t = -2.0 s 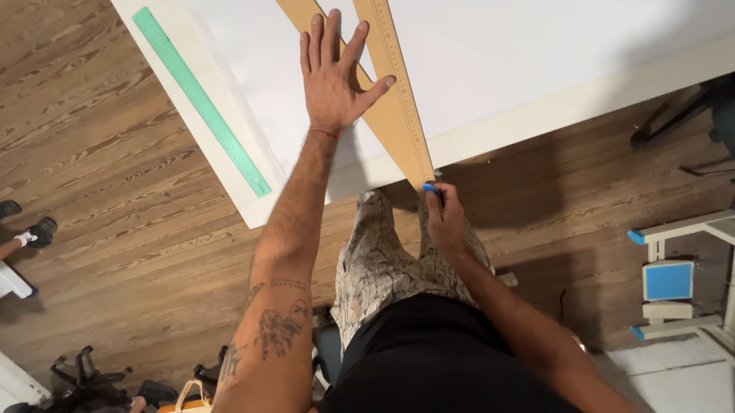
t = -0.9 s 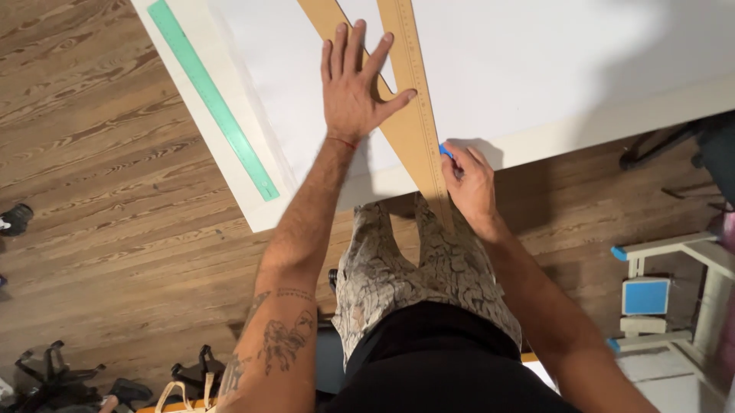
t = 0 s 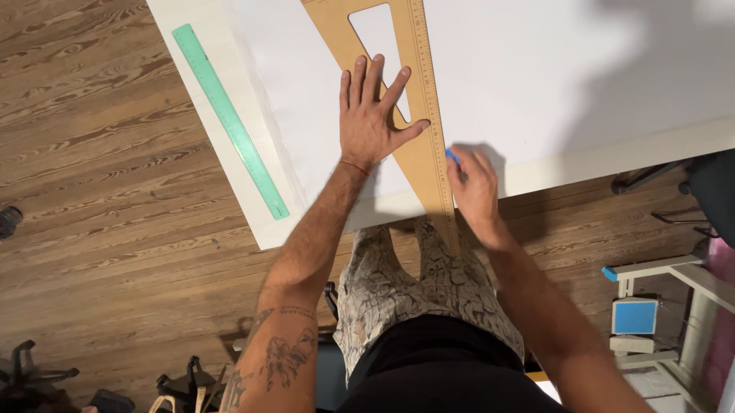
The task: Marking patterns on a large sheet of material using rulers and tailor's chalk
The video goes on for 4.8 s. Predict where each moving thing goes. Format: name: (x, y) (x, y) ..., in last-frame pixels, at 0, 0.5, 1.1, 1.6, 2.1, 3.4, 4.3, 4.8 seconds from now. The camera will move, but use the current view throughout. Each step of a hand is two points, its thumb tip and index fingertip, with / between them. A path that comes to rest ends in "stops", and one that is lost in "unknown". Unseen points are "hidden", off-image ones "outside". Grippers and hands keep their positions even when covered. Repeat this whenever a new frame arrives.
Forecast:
tan triangular set square ruler: (400, 103) (396, 102) (406, 139) (485, 102) (488, 84) (494, 85) (491, 73) (495, 59)
blue tailor's chalk: (451, 155) (471, 200) (490, 241) (527, 212) (519, 197) (524, 202) outside (550, 37)
left hand: (430, 125)/(406, 70) (428, 124)/(404, 70) (435, 177)/(413, 130) (519, 137)/(507, 80) (512, 108)/(503, 50) (515, 104)/(508, 49) (514, 106)/(504, 45) (518, 83)/(504, 26)

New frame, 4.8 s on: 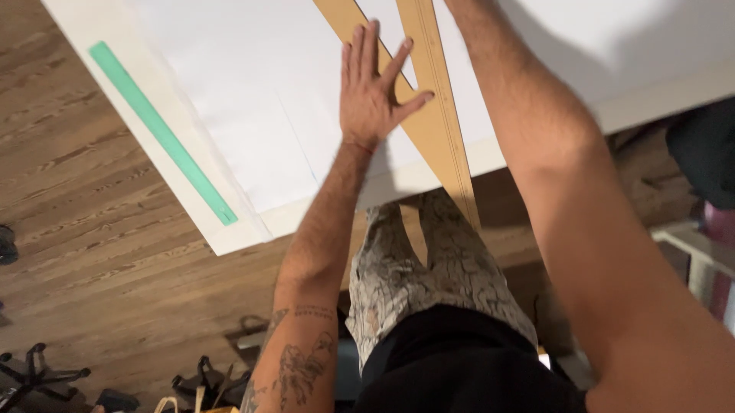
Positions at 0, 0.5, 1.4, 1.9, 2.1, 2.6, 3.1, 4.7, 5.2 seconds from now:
tan triangular set square ruler: (404, 71) (406, 86) (429, 92) (473, 44) (479, 47) (488, 50) (507, 42) (499, 54) (500, 57)
blue tailor's chalk: (455, 43) (449, 90) (493, 206) (523, 184) (526, 192) (533, 192) (585, 166) hidden (615, 159)
left hand: (431, 95)/(408, 36) (430, 109)/(404, 52) (465, 121)/(438, 73) (518, 77)/(503, 15) (521, 81)/(509, 17) (529, 81)/(516, 18) (529, 80)/(517, 8) (522, 75)/(503, 14) (514, 79)/(499, 16)

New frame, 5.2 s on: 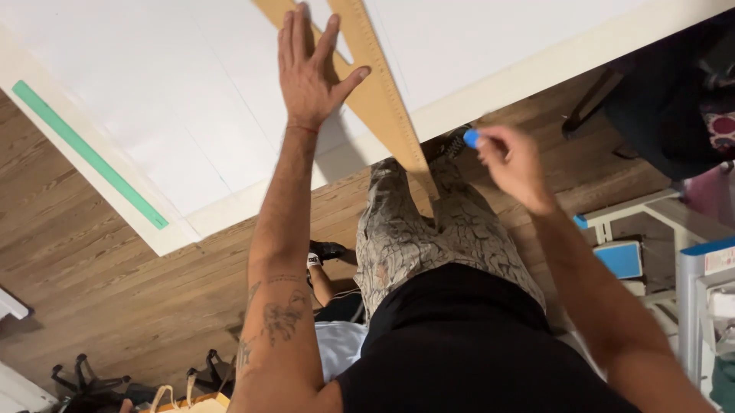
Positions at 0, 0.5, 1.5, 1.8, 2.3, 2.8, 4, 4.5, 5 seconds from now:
tan triangular set square ruler: (345, 52) (362, 56) outside outside outside outside outside outside (454, 7)
blue tailor's chalk: (471, 138) (461, 159) (498, 143) (500, 139) (499, 141) (502, 141) outside outside (570, 115)
left hand: (366, 71)/(332, 15) (406, 81)/(368, 33) (471, 26)/outside (471, 11)/outside (468, 9)/outside (473, 7)/outside (469, 4)/outside (479, 9)/outside (476, 16)/outside
right hand: (477, 144)/(475, 132) (467, 162)/(462, 155) (505, 143)/(499, 138) (508, 141)/(502, 136) (506, 141)/(500, 140) (510, 141)/(506, 140) outside outside (579, 118)/(575, 107)

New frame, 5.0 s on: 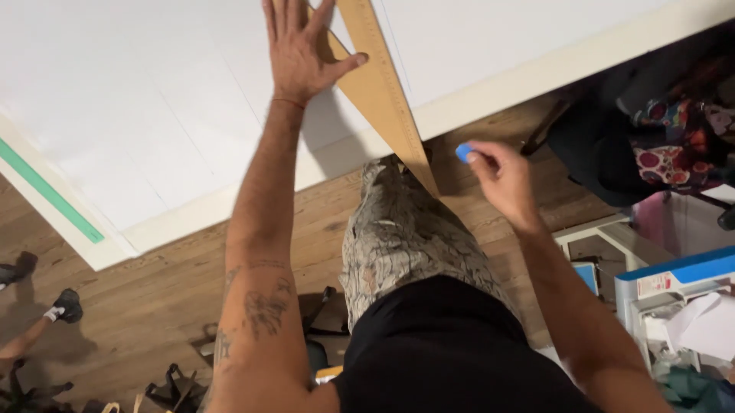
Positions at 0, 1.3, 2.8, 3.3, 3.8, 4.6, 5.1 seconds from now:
tan triangular set square ruler: (349, 48) outside outside outside outside outside outside
blue tailor's chalk: (464, 153) (477, 145) (553, 60) hidden hidden (501, 143) (567, 128)
left hand: (365, 59)/outside (454, 7)/outside (461, 4)/outside outside outside (446, 17)/outside outside
right hand: (470, 155)/(469, 145) (483, 144)/(480, 142) (554, 64)/(558, 61) unknown

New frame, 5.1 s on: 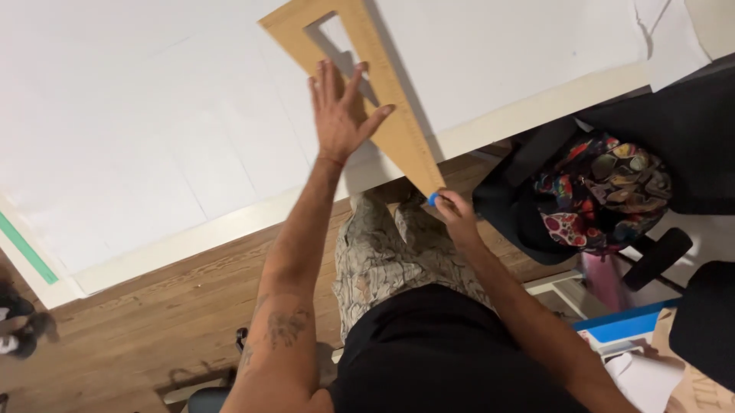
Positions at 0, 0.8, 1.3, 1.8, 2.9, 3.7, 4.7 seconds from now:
tan triangular set square ruler: (364, 89) (317, 114) (373, 70) (380, 66) (375, 53) (375, 59) (386, 60)
blue tailor's chalk: (433, 200) (416, 208) (435, 190) (434, 187) (506, 120) hidden hidden
left hand: (388, 105)/(364, 62) (337, 123)/(287, 94) (382, 81)/(346, 34) (388, 73)/(353, 25) (390, 69)/(344, 11) (391, 76)/(348, 16) (399, 78)/(355, 21)
right hand: (438, 198)/(436, 191) (418, 206)/(417, 201) (440, 191)/(436, 189) (439, 186)/(436, 183) (512, 124)/(506, 121) outside unknown

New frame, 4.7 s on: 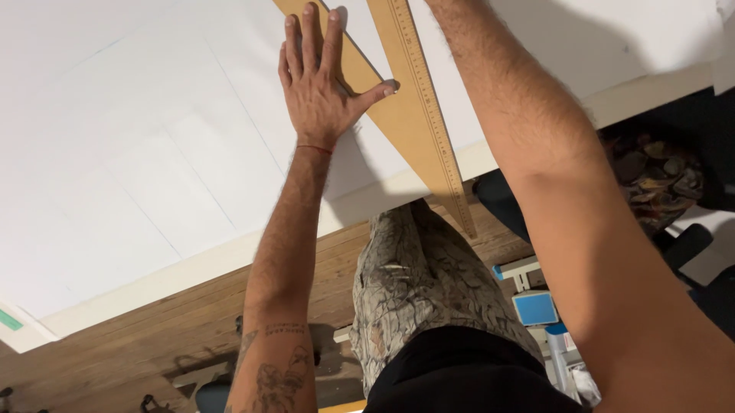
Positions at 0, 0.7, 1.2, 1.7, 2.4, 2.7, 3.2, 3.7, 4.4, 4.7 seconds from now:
tan triangular set square ruler: (379, 67) (382, 66) (384, 69) (336, 109) (321, 123) (324, 117) (453, 22) (460, 5) (471, 5) (471, 4)
blue tailor's chalk: hidden hidden (459, 153) (445, 215) (459, 229) (474, 214) (539, 175) (542, 165) stops
left hand: (396, 90)/(334, 15) (396, 82)/(334, 9) (397, 82)/(334, 12) (362, 138)/(292, 84) (330, 140)/(273, 102) (333, 143)/(273, 105) (451, 57)/outside (458, 40)/outside (472, 37)/outside (472, 36)/outside

